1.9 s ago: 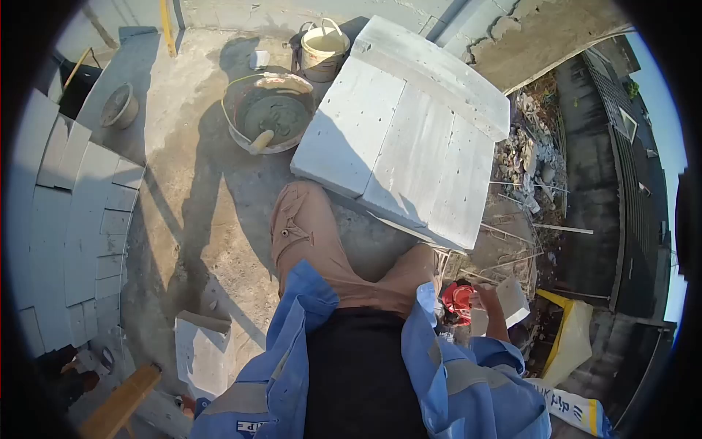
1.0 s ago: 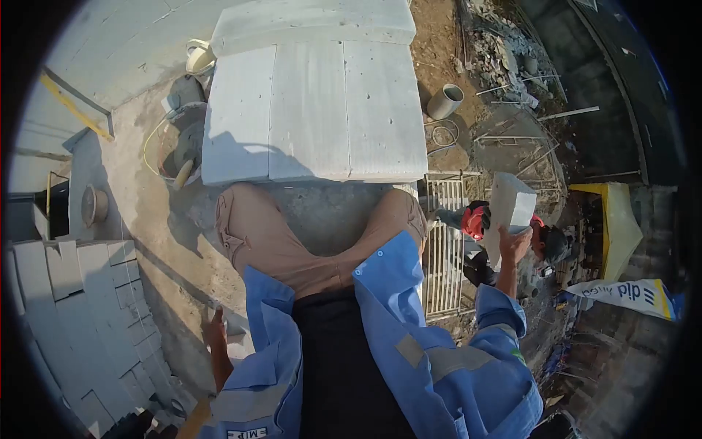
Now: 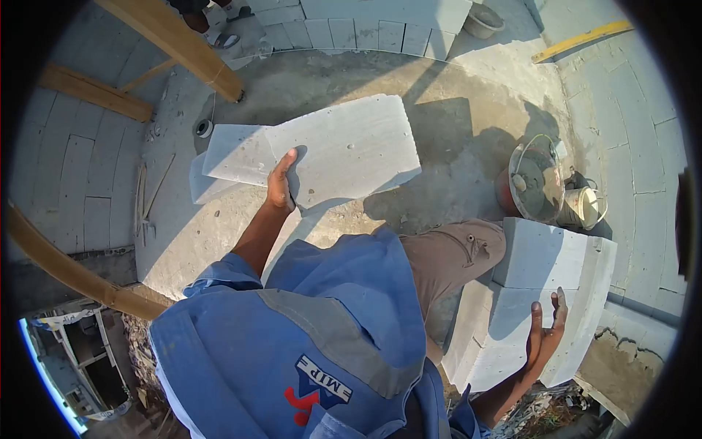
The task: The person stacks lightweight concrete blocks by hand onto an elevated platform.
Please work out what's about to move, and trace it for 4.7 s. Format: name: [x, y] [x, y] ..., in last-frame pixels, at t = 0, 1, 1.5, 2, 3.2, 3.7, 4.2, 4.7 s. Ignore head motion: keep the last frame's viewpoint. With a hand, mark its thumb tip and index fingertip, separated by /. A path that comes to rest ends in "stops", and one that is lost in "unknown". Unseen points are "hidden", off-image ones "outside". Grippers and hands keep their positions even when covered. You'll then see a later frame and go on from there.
long concrete block: hidden outside outside [396, 424] [517, 350] [552, 326] stops
left hand: [294, 152]/[305, 149] [510, 258]/[506, 248] [414, 407]/[437, 403] [393, 412]/[405, 425] [541, 268]/[542, 255] [581, 248]/[575, 240] [590, 252]/[581, 247] [552, 328]/[565, 313]
right hand: [541, 304]/[560, 290] [418, 403]/[417, 405] [340, 406]/[338, 397] [377, 389]/[377, 372] [463, 425]/[465, 415] [511, 388]/[503, 389] [524, 387]/[518, 388] [492, 398]/[481, 401]

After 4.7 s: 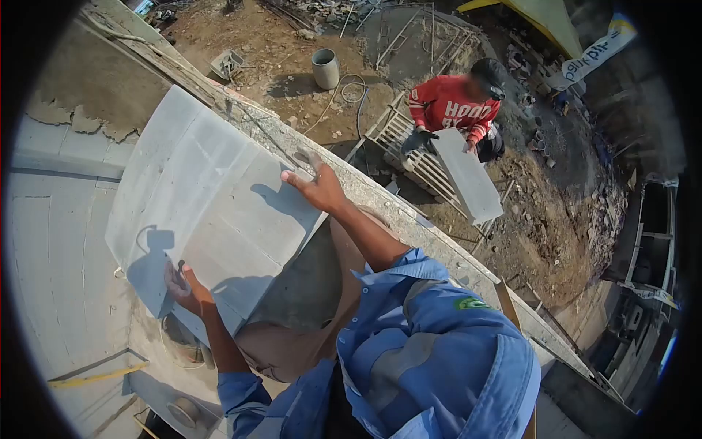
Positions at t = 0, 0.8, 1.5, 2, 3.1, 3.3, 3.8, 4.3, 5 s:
long concrete block: [466, 176] [435, 175] [365, 242] [256, 271] [229, 249] [208, 237] [222, 245] stops
long concrete block: hidden hidden hidden hidden [483, 141] [483, 141] [483, 141] [446, 153] [424, 202]
left hand: [184, 265]/[168, 265] [431, 185]/[405, 216] [307, 309]/[267, 286] [186, 349]/[190, 338] [173, 337]/[184, 329] [174, 332]/[177, 342] [407, 239]/[399, 224] [414, 153]/[424, 166] [406, 253]/[400, 241]
right hand: [284, 178]/[304, 153] [471, 219]/[465, 226] [437, 190]/[404, 186] [295, 265]/[293, 249] [287, 195]/[307, 182] [296, 206]/[315, 178] [503, 222]/[491, 230] [471, 137]/[458, 156] [469, 186]/[444, 187]

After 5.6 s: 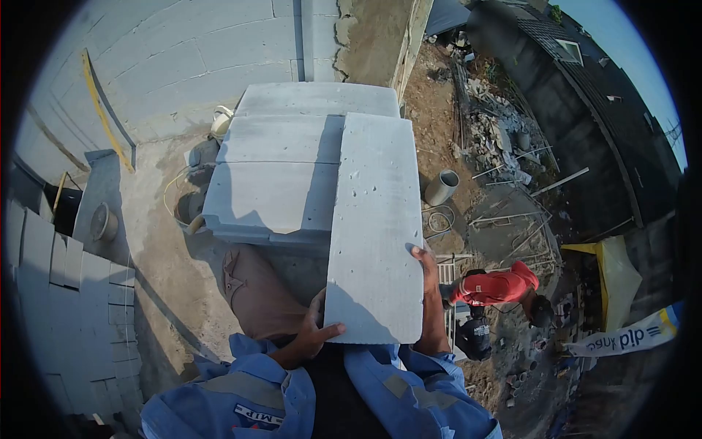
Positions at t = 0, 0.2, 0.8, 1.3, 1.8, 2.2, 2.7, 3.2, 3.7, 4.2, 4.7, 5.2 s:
long concrete block: [376, 225] [372, 222] [379, 166] stops
long pitted concrete block: hidden hidden hidden hidden [519, 314] [519, 314] [519, 314] [505, 316] [517, 294] [496, 296] [397, 268] [283, 243]
left hand: [344, 329]/[332, 290] [340, 322]/[330, 290] [334, 222]/[330, 206] [338, 204]/[342, 198] [339, 258]/[330, 237] [413, 313]/[416, 296] [410, 312]/[409, 299] [408, 310]/[406, 298] [441, 319]/[428, 331] [483, 300]/[493, 313] [346, 267]/[365, 269] [231, 222]/[242, 215]
right hand: [418, 252]/[404, 240] [422, 254]/[409, 252] [430, 217]/[413, 216] [421, 199]/[412, 203] [428, 289]/[417, 291] [435, 349]/[426, 351] [445, 347]/[437, 350] [486, 336]/[484, 366] [514, 331]/[529, 340] [535, 419]/[548, 395] [458, 382]/[447, 357] [308, 327]/[309, 321]

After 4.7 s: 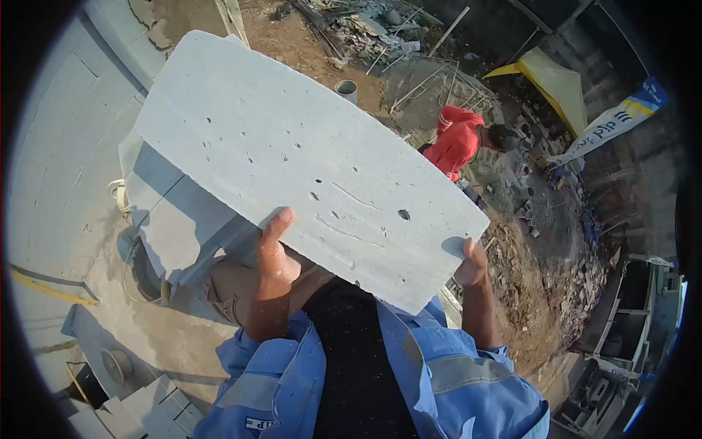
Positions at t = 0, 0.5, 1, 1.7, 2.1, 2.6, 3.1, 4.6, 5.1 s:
long pitted concrete block: [307, 176] [217, 243] [193, 179] [190, 160] [186, 173] stops
short pitted concrete block: hidden hidden hidden hidden hidden [470, 172] [470, 172] [311, 179] outside
left hand: [280, 214]/[300, 204] [174, 261]/[181, 248] [177, 184]/[172, 190] [142, 167]/[147, 165] [209, 192]/[187, 182] [335, 178]/[321, 156] [367, 214]/[357, 194] [293, 239]/[251, 208] [274, 438]/[274, 436]
right hand: [468, 242]/[442, 227] [303, 292]/[304, 287] [260, 257]/[262, 251] [217, 198]/[222, 211] [380, 207]/[375, 211] [405, 233]/[406, 240] [423, 231]/[422, 238] [404, 190]/[376, 170] [335, 204]/[342, 200]

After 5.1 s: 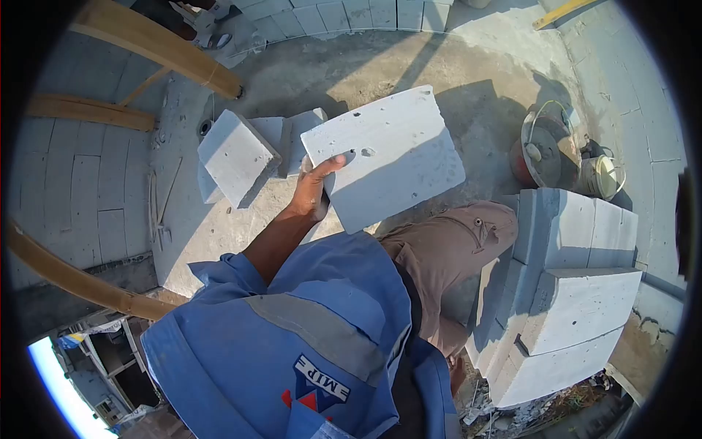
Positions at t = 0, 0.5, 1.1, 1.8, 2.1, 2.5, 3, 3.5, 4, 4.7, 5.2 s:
short pitted concrete block: [384, 157] [224, 150] [229, 149] [236, 148] stops
short concrete block: hidden hidden [422, 392] [434, 426] [511, 412] [500, 193] [400, 186] [373, 186] [310, 221] hidden hidden
long concrete block: hidden hidden hidden hidden hidden hidden hidden hidden [443, 412] [420, 438] outside
left hand: [341, 161]/[335, 145] [219, 176]/[219, 192] [473, 223]/[480, 195] [487, 294]/[500, 267] [491, 410]/[551, 374] [464, 245]/[487, 210] [373, 222]/[375, 178] [347, 213]/[344, 176] [278, 229]/[287, 201] [402, 422]/outside outside
right hand: [460, 354]/[455, 353] [452, 365]/[448, 364] [394, 408]/[384, 403] [427, 432]/[428, 429] outside/[499, 434] [506, 215]/[513, 208] [399, 188]/[411, 191] [511, 292]/[508, 282] [453, 348]/[454, 346] [388, 387]/[389, 378] [410, 415]/[415, 405]

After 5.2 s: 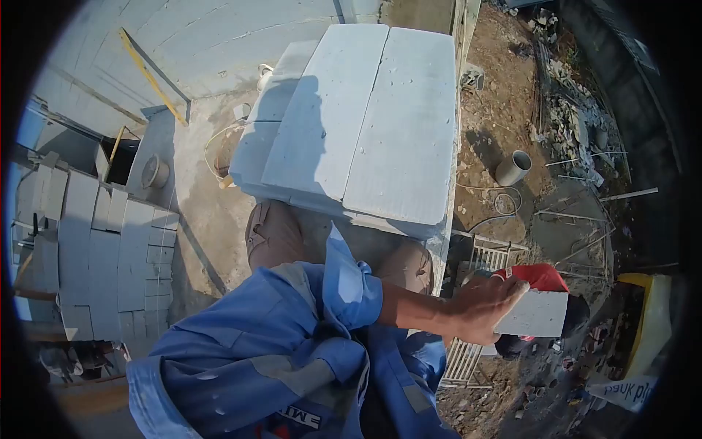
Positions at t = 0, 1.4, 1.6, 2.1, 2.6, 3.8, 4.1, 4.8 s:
long concrete block: [526, 313] [195, 197] [207, 155] [246, 105] [276, 101] [254, 95] stops
long concrete block: hidden hidden [429, 327] [429, 327] [429, 327] [494, 221] [373, 112] [324, 17]
left hand: [492, 329]/[519, 279] [207, 290]/[221, 277] [224, 232]/[233, 222] [254, 172]/[263, 171] [245, 177]/[264, 178] [446, 225]/[455, 153] [247, 107]/[271, 93] [257, 24]/[271, 32]
right hand: [502, 313]/[496, 304] [272, 247]/[291, 248] [320, 262]/[342, 255] [336, 256]/[355, 251] [453, 337]/[449, 338] [522, 287]/[520, 274] [527, 214]/[519, 190] [416, 16]/[429, 34]

